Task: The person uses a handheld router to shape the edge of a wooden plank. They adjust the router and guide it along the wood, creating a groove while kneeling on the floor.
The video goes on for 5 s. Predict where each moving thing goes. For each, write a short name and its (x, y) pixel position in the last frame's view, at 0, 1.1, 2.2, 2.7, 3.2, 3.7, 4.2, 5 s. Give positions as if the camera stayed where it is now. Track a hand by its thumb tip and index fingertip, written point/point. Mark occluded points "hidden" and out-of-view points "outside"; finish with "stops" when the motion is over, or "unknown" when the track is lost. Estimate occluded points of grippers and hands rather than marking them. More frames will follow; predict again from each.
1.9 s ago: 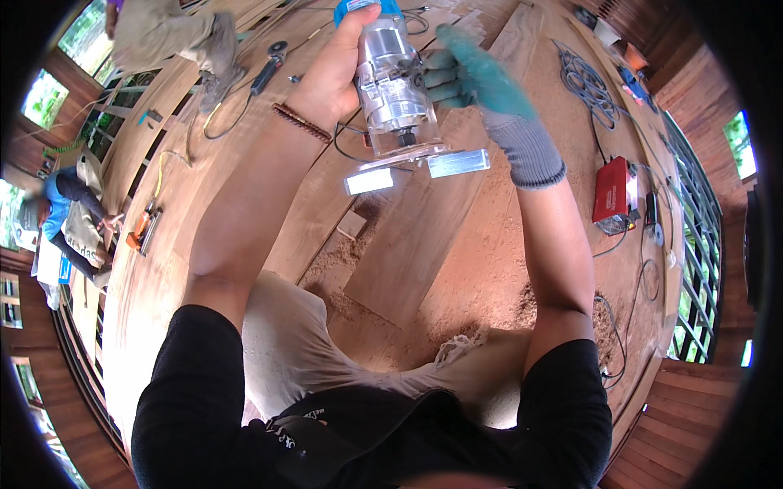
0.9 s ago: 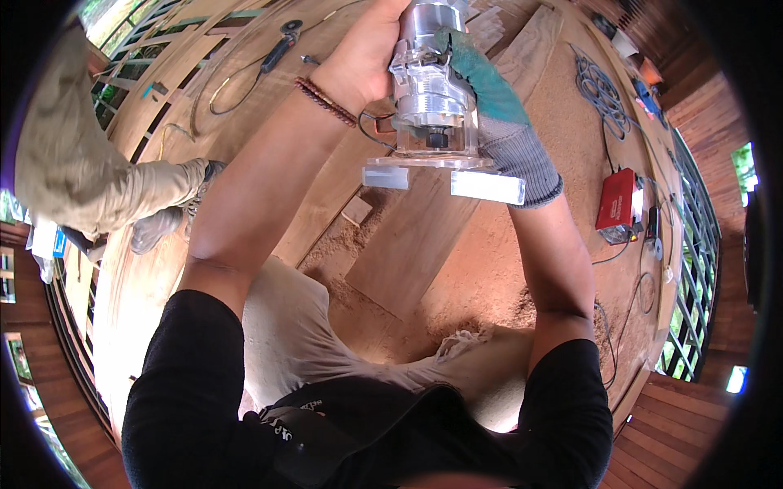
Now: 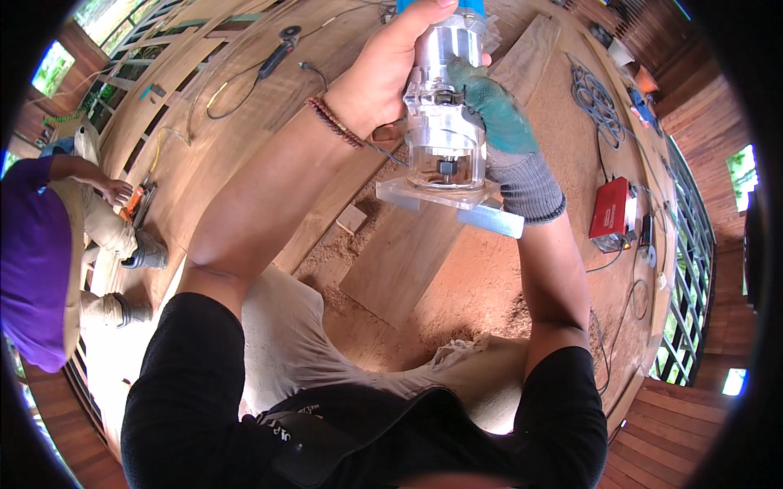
left hand: (441, 0)/(477, 30) outside/(467, 14) outside/(471, 24) outside/(467, 23) outside/(466, 27) outside/(463, 26) outside/(463, 26) outside/(469, 25)
right hand: (459, 87)/(431, 76) (447, 99)/(424, 76) (451, 97)/(428, 79) (441, 103)/(420, 83) (445, 97)/(421, 84) (451, 80)/(415, 86) (448, 88)/(420, 84) (455, 84)/(425, 80)

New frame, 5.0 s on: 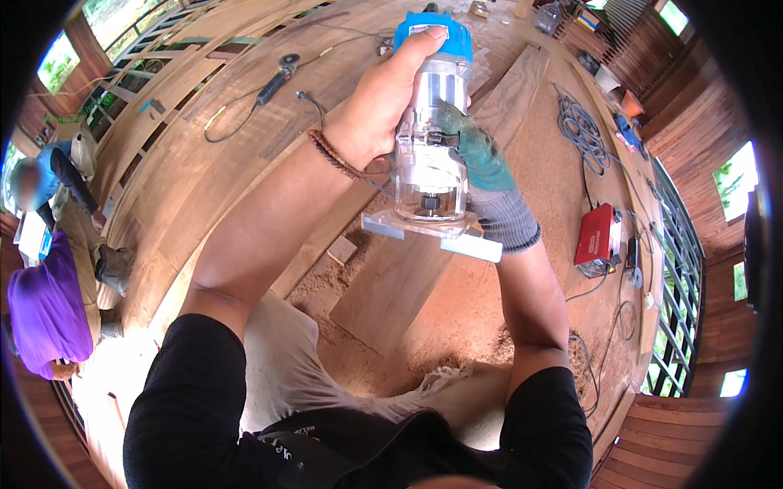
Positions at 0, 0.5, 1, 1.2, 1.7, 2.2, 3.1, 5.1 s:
left hand: (435, 33)/(460, 68) (429, 40)/(460, 69) (430, 46)/(459, 71) (432, 49)/(461, 73) (436, 52)/(463, 76) (429, 52)/(457, 75) (416, 44)/(457, 76) (430, 52)/(442, 72)
right hand: (445, 127)/(417, 122) (444, 133)/(417, 126) (451, 131)/(417, 123) (453, 136)/(418, 126) (434, 141)/(411, 128) (439, 136)/(410, 128) (442, 120)/(412, 122) (445, 147)/(415, 133)

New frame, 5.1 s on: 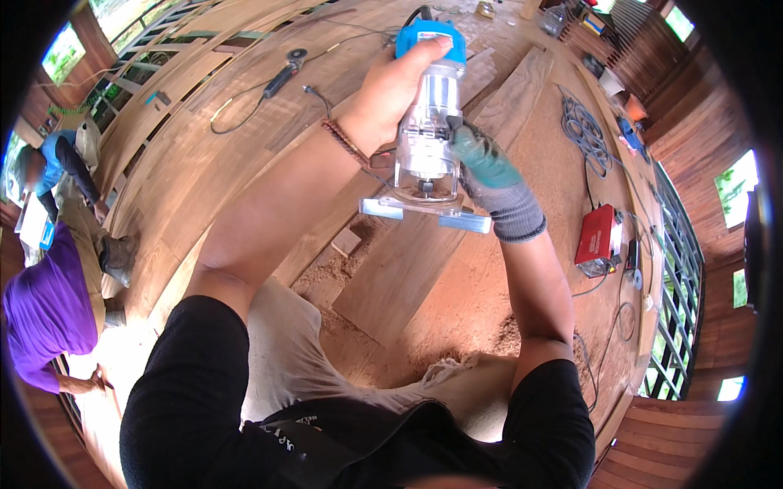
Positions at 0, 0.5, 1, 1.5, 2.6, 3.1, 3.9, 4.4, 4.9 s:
blue and silver trim router: (428, 125) (431, 118) (432, 123) (449, 142) (579, 134) (585, 179) (543, 139) (513, 116) (506, 102)
long wooden plank: (418, 238) (418, 238) (418, 238) (418, 238) (442, 209) (429, 231) (335, 107) (344, 43) (340, 22)
left hand: (440, 42)/(450, 62) (451, 51)/(454, 54) (452, 62)/(456, 59) (467, 58)/(487, 78) (364, 318)/(405, 310) (358, 299)/(406, 283) (284, 202)/(266, 141) (214, 147)/(209, 102) (198, 139)/(196, 110)
right hand: (453, 132)/(423, 119) (423, 135)/(420, 123) (431, 131)/(423, 122) (468, 122)/(441, 118) (616, 123)/(602, 109) (615, 115)/(606, 119) (589, 107)/(579, 111) (572, 96)/(563, 101) (564, 92)/(555, 97)

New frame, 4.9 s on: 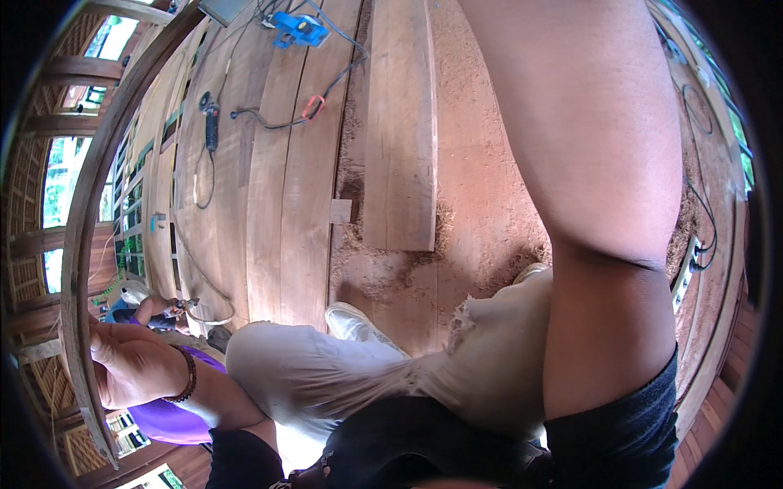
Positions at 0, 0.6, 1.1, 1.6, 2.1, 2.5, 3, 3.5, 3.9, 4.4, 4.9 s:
blue and silver trim router: (224, 9) (207, 14) (222, 15) hidden hidden hidden hidden hidden hidden hidden hidden
long wooden plank: (105, 137) (93, 139) (97, 145) (144, 185) (144, 190) (105, 170) (119, 146) (119, 154) (179, 191) (219, 218) (235, 208)
left hand: (76, 337)/(69, 324) (71, 338)/(54, 322) (80, 339)/(63, 320) (80, 329)/(67, 309) (116, 312)/(69, 321) (85, 330)/(71, 316) (77, 335)/(71, 303) (82, 337)/(69, 315) (108, 364)/(84, 347) (121, 378)/(88, 344) (137, 384)/(106, 364)

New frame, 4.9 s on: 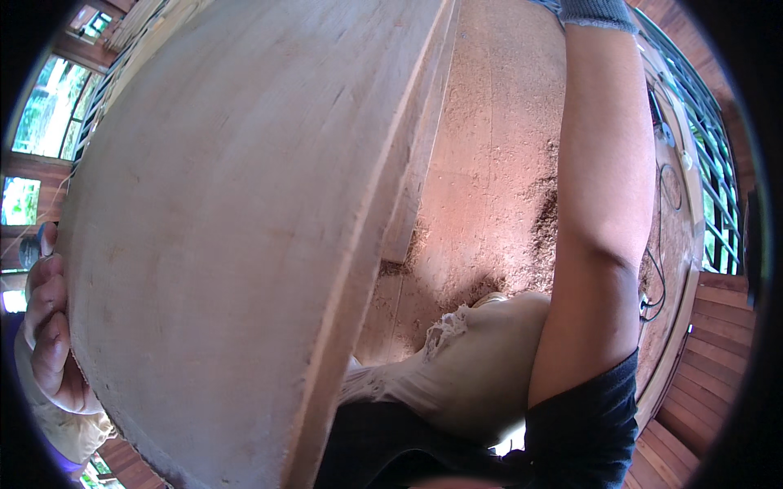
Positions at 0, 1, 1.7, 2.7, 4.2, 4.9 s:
long wooden plank: (257, 171) (448, 86) (217, 209) stops
left hand: (92, 362)/(60, 333) (370, 291)/(413, 293) (387, 283)/(402, 275) outside outside outside

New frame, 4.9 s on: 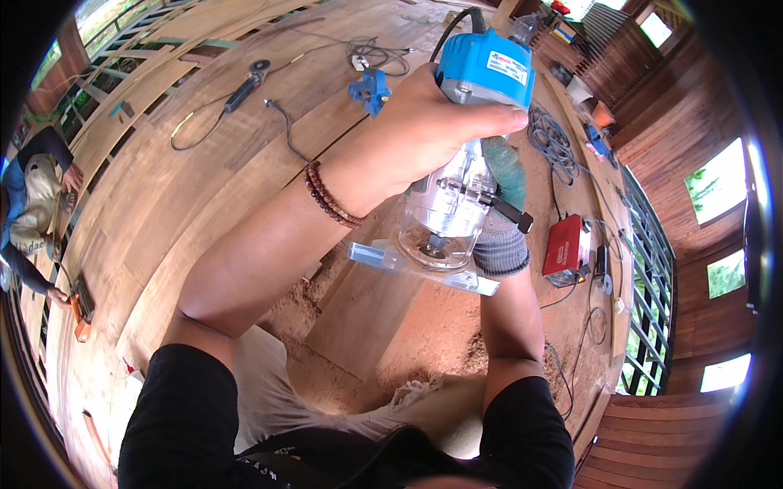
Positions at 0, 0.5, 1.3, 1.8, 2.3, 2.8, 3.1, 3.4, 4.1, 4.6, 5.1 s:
blue and silver trim router: (460, 165) (464, 168) (461, 169) (460, 164) (445, 150) stops
left hand: (521, 121)/(515, 105) (522, 129)/(518, 113) (524, 135)/(516, 123) (524, 129)/(516, 104) (507, 102)/(494, 88) (507, 106)/(497, 91) (512, 107)/(501, 90) (513, 115)/(504, 100) (506, 117)/(502, 97) stops
right hand: (493, 149)/(453, 122) (502, 150)/(457, 130) (498, 151)/(453, 130) (494, 144)/(449, 122) (471, 140)/(434, 123) (453, 156)/(429, 132) (450, 166)/(432, 137) (459, 153)/(429, 134) (461, 151)/(433, 138) (445, 164)/(430, 143) (464, 155)/(435, 138)

